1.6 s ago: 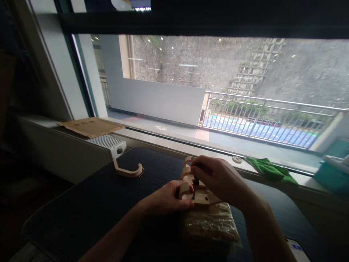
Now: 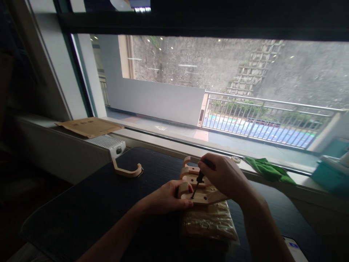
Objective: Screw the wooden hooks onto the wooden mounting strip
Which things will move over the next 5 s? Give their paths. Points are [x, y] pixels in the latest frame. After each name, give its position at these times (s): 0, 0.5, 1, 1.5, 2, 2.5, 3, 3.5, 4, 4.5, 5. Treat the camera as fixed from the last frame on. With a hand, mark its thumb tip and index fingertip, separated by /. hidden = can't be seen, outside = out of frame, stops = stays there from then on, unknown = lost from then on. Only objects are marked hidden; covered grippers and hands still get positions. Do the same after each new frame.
small black-handled screwdriver: [200, 178] [199, 179] [197, 180] [194, 183] [195, 183] [199, 179] [200, 178] [198, 180] [194, 183] [196, 182] [200, 177]
right hand: [200, 163]/[199, 167] [198, 164]/[199, 169] [197, 167]/[194, 172] [191, 171]/[189, 175] [192, 171]/[189, 172] [198, 165]/[199, 170] [199, 163]/[204, 170] [196, 166]/[197, 173] [191, 170]/[190, 174] [193, 170]/[191, 175] [198, 163]/[200, 168]

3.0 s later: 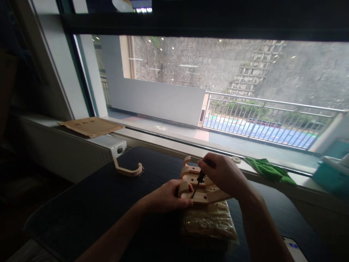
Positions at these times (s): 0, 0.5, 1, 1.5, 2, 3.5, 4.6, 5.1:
small black-handled screwdriver: [201, 178] [198, 179] [194, 183] [196, 182] [200, 177] stops
right hand: [200, 163]/[204, 169] [197, 166]/[197, 172] [191, 170]/[190, 174] [193, 169]/[192, 174] [198, 163]/[200, 168] [197, 163]/[191, 164] [199, 163]/[200, 170] [198, 167]/[198, 170]

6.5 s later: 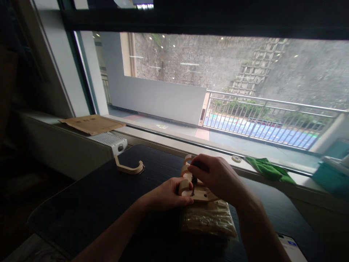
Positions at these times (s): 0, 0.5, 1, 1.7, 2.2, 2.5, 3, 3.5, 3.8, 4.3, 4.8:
small black-handled screwdriver: [195, 180] [194, 183] [193, 183] [195, 179] [200, 176] [191, 185] [196, 178] [198, 179] [194, 182] [198, 181] [197, 179]
right hand: [190, 168]/[191, 172] [189, 170]/[189, 172] [191, 170]/[188, 171] [194, 167]/[189, 166] [199, 161]/[202, 166] [189, 169]/[185, 171] [194, 166]/[197, 171] [196, 168]/[202, 174] [192, 173]/[195, 176] [196, 172]/[201, 175] [194, 168]/[200, 173]

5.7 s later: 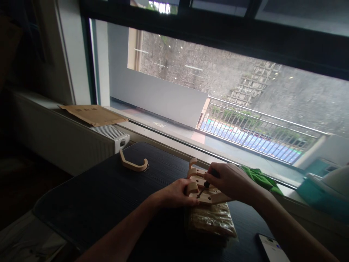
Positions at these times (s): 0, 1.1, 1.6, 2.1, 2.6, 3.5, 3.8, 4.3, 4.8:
right hand: [207, 174]/[211, 179] [205, 176]/[206, 182] [205, 179]/[205, 181] [207, 171]/[212, 177] [206, 179]/[206, 181] [200, 172]/[205, 175] [206, 173]/[211, 179] [205, 170]/[212, 178] [205, 181]/[210, 187]

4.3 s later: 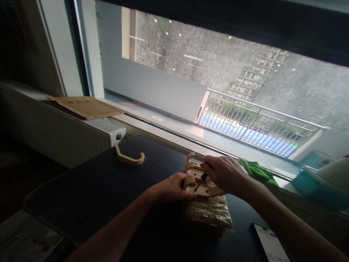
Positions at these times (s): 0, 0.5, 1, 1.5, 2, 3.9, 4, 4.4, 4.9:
small black-handled screwdriver: [204, 177] [202, 182] [203, 179] [202, 182] [208, 185] hidden hidden [209, 191] [209, 189]
left hand: [196, 198]/[195, 192] [195, 199]/[195, 191] [196, 198]/[194, 192] [195, 198]/[195, 192] [197, 205]/[197, 197] [196, 211]/[198, 201] [197, 211]/[198, 202] [197, 212]/[198, 202] [197, 212]/[199, 200]
right hand: [202, 164]/[209, 172] [202, 176]/[207, 182] [200, 167]/[207, 172] [203, 174]/[208, 182] [213, 184]/[213, 187] unknown

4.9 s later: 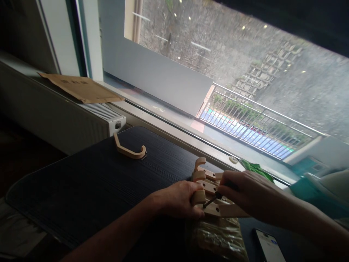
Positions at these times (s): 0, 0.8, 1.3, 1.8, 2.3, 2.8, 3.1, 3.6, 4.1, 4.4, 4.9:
small black-handled screwdriver: [219, 194] [219, 196] [217, 199] [221, 198] [219, 197] [217, 198] [217, 194] [219, 198] [224, 198] [220, 198] [223, 202]
left hand: [204, 218]/[205, 204] [204, 218]/[204, 205] [205, 218]/[203, 202] [205, 218]/[200, 205] [203, 215]/[197, 205] [202, 210]/[205, 200] [201, 210]/[206, 200] [207, 207]/[201, 204] [207, 208]/[204, 199] [205, 211]/[199, 207] [202, 217]/[200, 209]
right hand: [220, 186]/[227, 196] [221, 189]/[226, 197] [226, 199]/[225, 208] [230, 199]/[226, 198] [225, 192]/[226, 200] [228, 196]/[226, 205] [221, 186]/[222, 193] [224, 192]/[225, 199] [223, 194]/[226, 198] [224, 194]/[224, 198] [231, 202]/[227, 203]

